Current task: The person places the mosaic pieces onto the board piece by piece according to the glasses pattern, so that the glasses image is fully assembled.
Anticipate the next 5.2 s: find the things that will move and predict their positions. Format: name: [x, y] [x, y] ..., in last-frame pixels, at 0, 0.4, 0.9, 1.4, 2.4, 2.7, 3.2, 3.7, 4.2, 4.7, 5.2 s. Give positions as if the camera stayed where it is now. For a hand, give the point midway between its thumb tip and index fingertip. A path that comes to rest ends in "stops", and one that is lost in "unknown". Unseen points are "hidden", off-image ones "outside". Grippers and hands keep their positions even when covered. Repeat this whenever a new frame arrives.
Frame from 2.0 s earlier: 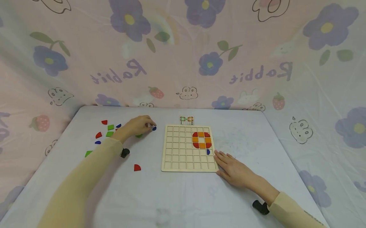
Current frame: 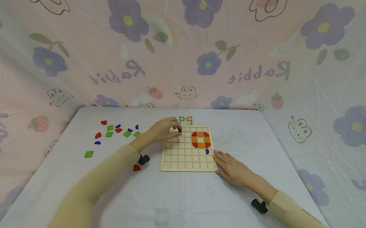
blue semicircle mosaic piece: [180, 131] [199, 143] [209, 155] [209, 156] stops
left hand: [182, 133] [202, 146] [213, 158] [212, 160] [212, 160] [211, 160] [212, 160] [203, 147] [170, 130] [144, 126] [136, 126]

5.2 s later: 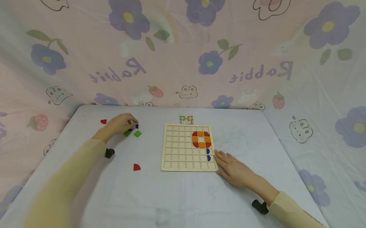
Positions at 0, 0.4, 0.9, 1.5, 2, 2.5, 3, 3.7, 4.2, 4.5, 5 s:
blue semicircle mosaic piece: [137, 126] [137, 126] [138, 126] [141, 126] [160, 126] [179, 133] [191, 147] [205, 161] [205, 163] stops
left hand: [137, 125] [137, 126] [137, 127] [141, 126] [160, 127] [179, 134] [193, 148] [207, 164] stops

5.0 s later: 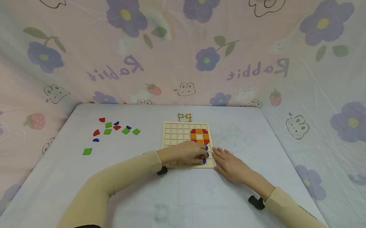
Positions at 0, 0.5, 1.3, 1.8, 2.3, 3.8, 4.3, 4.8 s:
green square mosaic piece: [137, 131] [137, 131] [137, 131] [137, 131] [137, 131] [137, 132] [152, 126] [174, 125]
left hand: [206, 163] [207, 163] [196, 144] [165, 125] [137, 119] [138, 133] [153, 128] [174, 127]

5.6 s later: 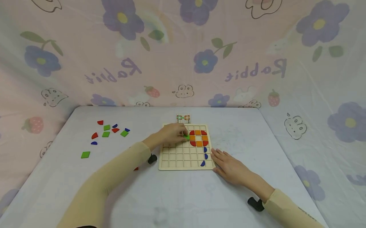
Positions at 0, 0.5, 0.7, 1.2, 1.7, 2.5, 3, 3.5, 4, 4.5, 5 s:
green square mosaic piece: [124, 134] [124, 134] [124, 134] [124, 134] [124, 134] [124, 134] [124, 134] [125, 133] [124, 133] [123, 133] [137, 130]
left hand: [188, 139] [188, 140] [188, 140] [187, 140] [179, 130] [136, 123] [126, 130] [125, 135] [124, 135] [124, 134] [138, 131]

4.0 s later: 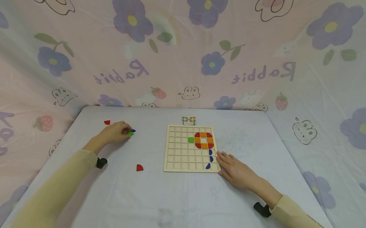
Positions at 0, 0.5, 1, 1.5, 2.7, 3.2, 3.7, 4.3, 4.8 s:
green square mosaic piece: [130, 133] [130, 134] [143, 130] [163, 129] [185, 139] stops
left hand: [130, 135] [130, 134] [144, 131] [165, 130] [187, 140] [187, 141] [186, 141] [171, 126] [150, 125]

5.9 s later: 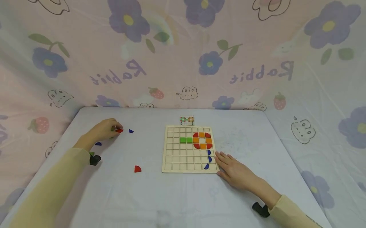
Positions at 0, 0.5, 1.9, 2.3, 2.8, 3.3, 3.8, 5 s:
red quarter-circle mosaic piece: [120, 130] [120, 130] [164, 118] [175, 123] [183, 129] [183, 134] stops
left hand: [121, 132] [121, 132] [165, 120] [177, 124] [185, 131] [186, 136] [185, 137] [171, 123]

